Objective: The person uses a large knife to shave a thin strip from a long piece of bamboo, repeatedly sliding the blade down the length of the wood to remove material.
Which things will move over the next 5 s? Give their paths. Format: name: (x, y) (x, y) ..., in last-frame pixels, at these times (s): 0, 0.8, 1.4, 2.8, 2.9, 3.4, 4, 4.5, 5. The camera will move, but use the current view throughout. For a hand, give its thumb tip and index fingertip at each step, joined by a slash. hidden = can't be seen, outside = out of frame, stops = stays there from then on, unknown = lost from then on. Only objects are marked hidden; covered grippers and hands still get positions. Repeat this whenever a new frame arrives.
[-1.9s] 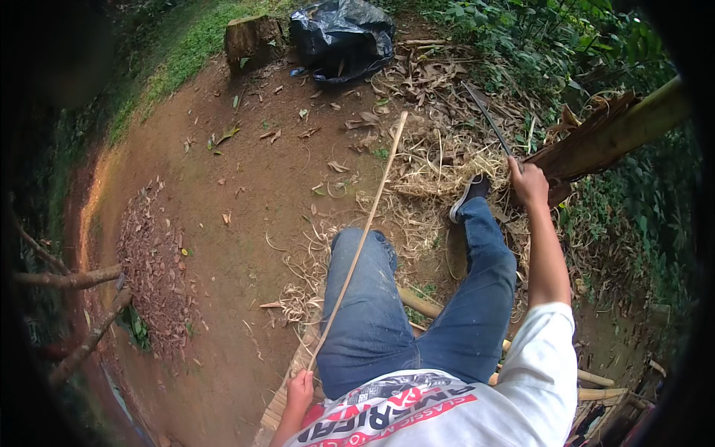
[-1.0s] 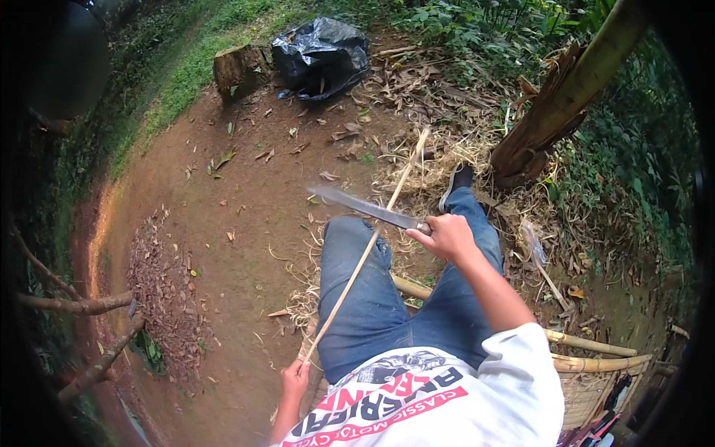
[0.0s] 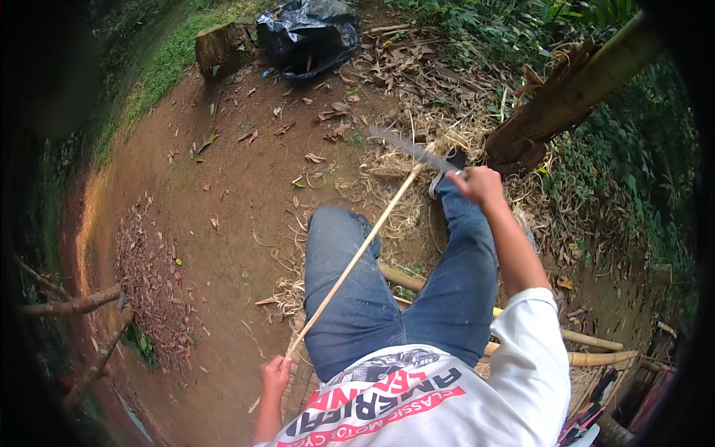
large knife with wooden handle: (425, 155) (497, 136) (464, 217) (422, 201) (422, 207) (419, 195) (423, 185) (420, 187) (434, 171)
long thin bamboo stick: (352, 264) (351, 238) (343, 256) (366, 248) (357, 261) (348, 267) (353, 262) (355, 256) (358, 251)
left hand: (289, 359)/(287, 364) (287, 352)/(285, 361) (311, 328)/(312, 334) (325, 296)/(316, 305) (323, 300)/(313, 305) (303, 323)/(296, 328) (311, 317)/(304, 324) (312, 313)/(306, 318) (317, 312)/(311, 318)
right hand: (448, 174)/(468, 182) (501, 167)/(511, 179) (464, 262)/(482, 252) (428, 231)/(423, 238) (425, 242)/(429, 244) (425, 237)/(429, 233) (432, 228)/(437, 225) (436, 234)/(440, 229) (451, 215)/(452, 212)

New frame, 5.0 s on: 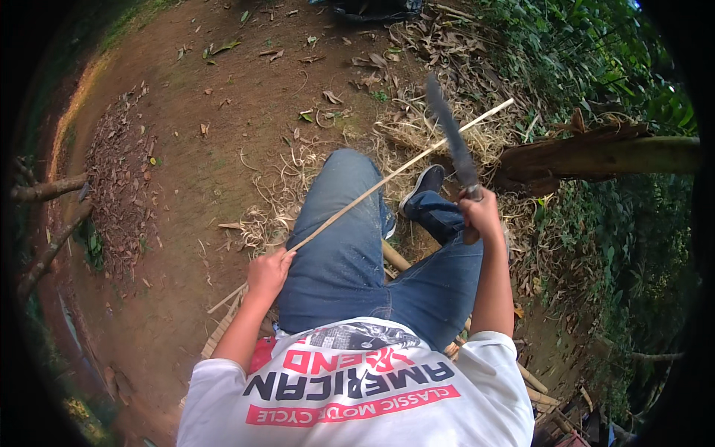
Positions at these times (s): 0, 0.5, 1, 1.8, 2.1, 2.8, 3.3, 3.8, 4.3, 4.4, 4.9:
large knife with wooden handle: (460, 154) (432, 162) (436, 154) (429, 160) (439, 158) (439, 163) (431, 170) (411, 170) (395, 181) stops
long thin bamboo stick: (355, 202) (346, 203) (352, 197) (350, 197) (349, 200) (356, 196) (357, 196) (355, 192) stops
right hand: (460, 201)/(461, 199) (440, 210)/(443, 203) (451, 205)/(453, 199) (435, 213)/(439, 209) (445, 213)/(449, 206) (444, 221)/(449, 213) (434, 225)/(437, 216) (422, 224)/(421, 217) (416, 227)/(415, 217) (414, 227)/(414, 217) (410, 225)/(411, 216)

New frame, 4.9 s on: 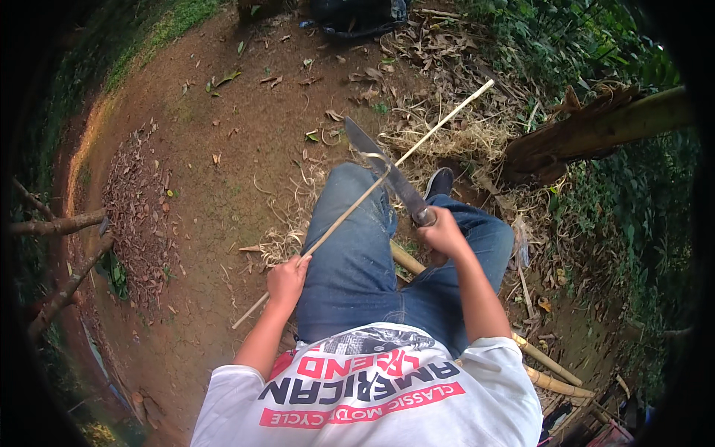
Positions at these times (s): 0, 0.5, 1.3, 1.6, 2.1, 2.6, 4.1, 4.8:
large knife with wooden handle: (400, 183) (419, 168) (404, 182) (389, 197) (410, 191) (485, 167) (416, 181) (415, 184)
long thin bamboo stick: (360, 200) (361, 202) (358, 204) (358, 201) (363, 192) (377, 225) (358, 226) (355, 221)
left hand: (310, 257)/(300, 264) (312, 257)/(302, 263) (315, 251)/(305, 259) (315, 250)/(306, 258) (312, 249)/(304, 257) (307, 268)/(295, 282) (319, 265)/(309, 277) (319, 262)/(310, 277)
right hand: (421, 229)/(421, 220) (424, 226)/(422, 217) (408, 239)/(408, 230) (403, 249)/(401, 234) (418, 245)/(420, 235) (473, 213)/(480, 214) (431, 226)/(431, 216) (428, 231)/(427, 220)

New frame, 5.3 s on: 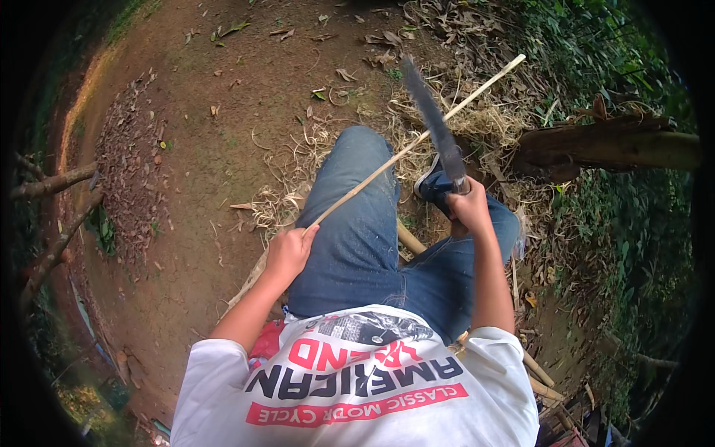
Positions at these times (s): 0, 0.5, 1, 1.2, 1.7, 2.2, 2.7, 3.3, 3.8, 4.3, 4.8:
large knife with wooden handle: (442, 141) (404, 166) (413, 155) (389, 172) (385, 173) (385, 181) (374, 193) (366, 197) (414, 170) (510, 175) (497, 154)
long thin bamboo stick: (364, 183) (364, 187) (365, 183) (370, 184) (365, 182) (360, 184) (356, 190) (352, 191) (365, 179) (378, 206) (388, 212)
left hand: (317, 226)/(304, 242) (319, 227)/(305, 243) (320, 224)/(305, 241) (319, 224)/(305, 242) (319, 222)/(306, 241) (320, 223)/(306, 242) (321, 224)/(307, 244) (321, 225)/(307, 246) (315, 227)/(302, 246) (293, 256)/(280, 266) (276, 257)/(265, 257)
right hand: (443, 202)/(443, 190) (428, 213)/(428, 201) (421, 211)/(421, 202) (407, 230)/(407, 220) (403, 230)/(404, 217) (406, 234)/(405, 222) (406, 237)/(404, 226) (400, 248)/(398, 237) (415, 234)/(416, 223) (462, 203)/(472, 208) (448, 190)/(453, 186)

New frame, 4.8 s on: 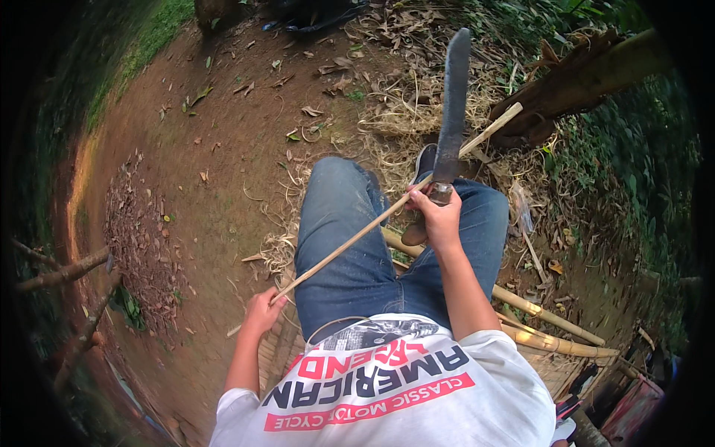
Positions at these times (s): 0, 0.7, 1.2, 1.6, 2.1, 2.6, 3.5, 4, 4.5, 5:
large knife with wooden handle: (449, 140) (414, 138) (353, 200) (325, 216) (344, 185) (346, 179) (369, 151) (354, 160) (376, 139) (444, 124)
long thin bamboo stick: (369, 228) (359, 230) (310, 252) (307, 261) (308, 262) (308, 265) (309, 261) (306, 261) (303, 259) (307, 252)
left hand: (284, 296)/(276, 298) (364, 228)/(358, 245) (323, 240)/(314, 254) (317, 246)/(314, 258) (320, 244)/(316, 258) (320, 243)/(319, 256) (319, 242)/(316, 255) stops
right hand: (413, 190)/(418, 185) (391, 208)/(399, 200) (388, 240)/(396, 225) (352, 244)/(377, 234) (371, 210)/(394, 215) (375, 195)/(399, 203) (394, 181)/(418, 184) (381, 179)/(406, 188) (389, 173)/(413, 181) (441, 150)/(458, 168)

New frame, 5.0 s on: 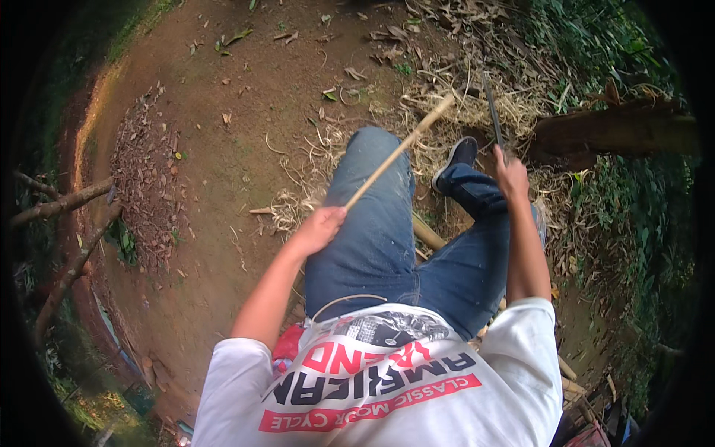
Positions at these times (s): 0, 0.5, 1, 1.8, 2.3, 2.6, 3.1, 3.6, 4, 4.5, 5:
large knife with wooden handle: (496, 125) (477, 132) (387, 148) (355, 166) (434, 120) (384, 142) (442, 111) (460, 117) (451, 113) (490, 150) (526, 182)
long thin bamboo stick: (331, 225) (335, 226) (329, 222) (334, 230) (332, 227) (332, 228) (331, 227) (336, 221) (332, 224) (336, 217) (390, 236)
left hand: (347, 211)/(339, 228) (348, 210)/(336, 227) (346, 204)/(330, 223) (349, 211)/(335, 230) (350, 207)/(334, 226) (348, 207)/(333, 226) (356, 205)/(340, 223) (355, 202)/(336, 219) (352, 204)/(333, 222) (350, 202)/(335, 224) (403, 237)/(393, 240)
right hand: (489, 151)/(498, 173) (457, 179)/(458, 198) (415, 180)/(440, 187) (400, 185)/(427, 187) (442, 161)/(462, 174) (428, 164)/(450, 171) (459, 156)/(479, 170) (468, 156)/(486, 171) (471, 154)/(487, 167) (471, 180)/(465, 203) (450, 200)/(446, 206)

